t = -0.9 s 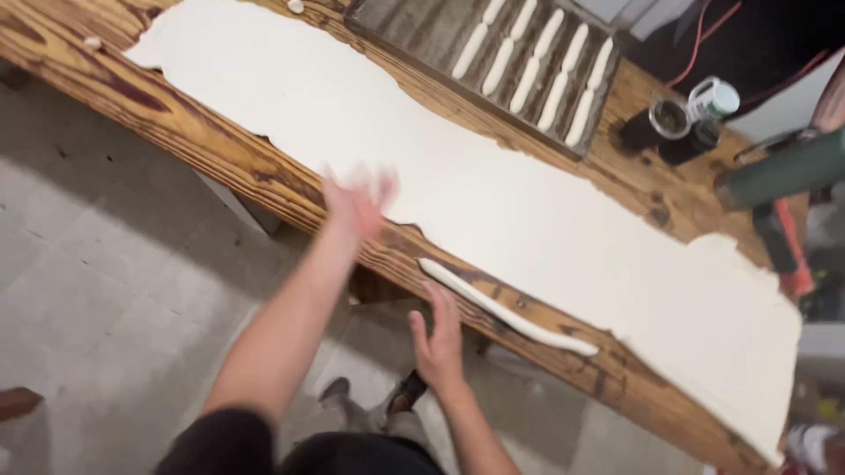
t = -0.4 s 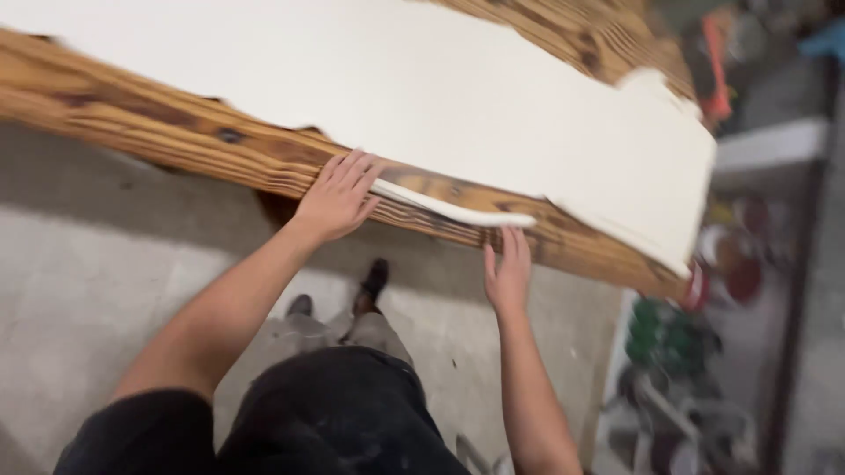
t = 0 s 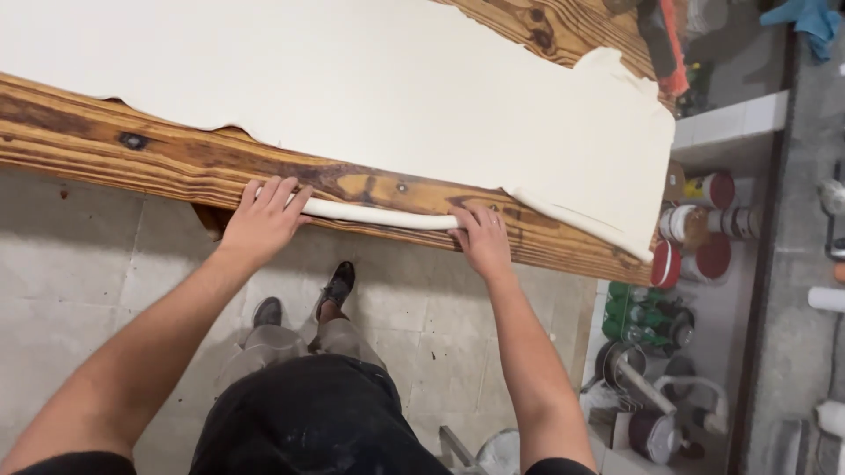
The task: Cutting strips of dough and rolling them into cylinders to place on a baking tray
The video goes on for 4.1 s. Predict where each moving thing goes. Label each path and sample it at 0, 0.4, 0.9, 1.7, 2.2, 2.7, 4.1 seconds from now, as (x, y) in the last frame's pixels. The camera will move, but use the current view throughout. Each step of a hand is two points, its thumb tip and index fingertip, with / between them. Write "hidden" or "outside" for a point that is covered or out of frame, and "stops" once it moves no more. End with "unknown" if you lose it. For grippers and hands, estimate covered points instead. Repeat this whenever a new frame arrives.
long rolled dough cylinder: (380, 216) (382, 200) (365, 202) (344, 200) (345, 185) (344, 199) (353, 196)
left hand: (307, 218)/(306, 191) (288, 200)/(283, 171) (230, 155)/(217, 144) (229, 152)/(215, 148) (234, 169)/(224, 157) (236, 172)/(225, 160) (230, 169)/(218, 154)
right hand: (449, 233)/(452, 210) (458, 225)/(463, 205) (413, 170)/(390, 157) (399, 169)/(398, 146) (387, 156)/(413, 126) (381, 185)/(404, 156) (393, 168)/(405, 144)

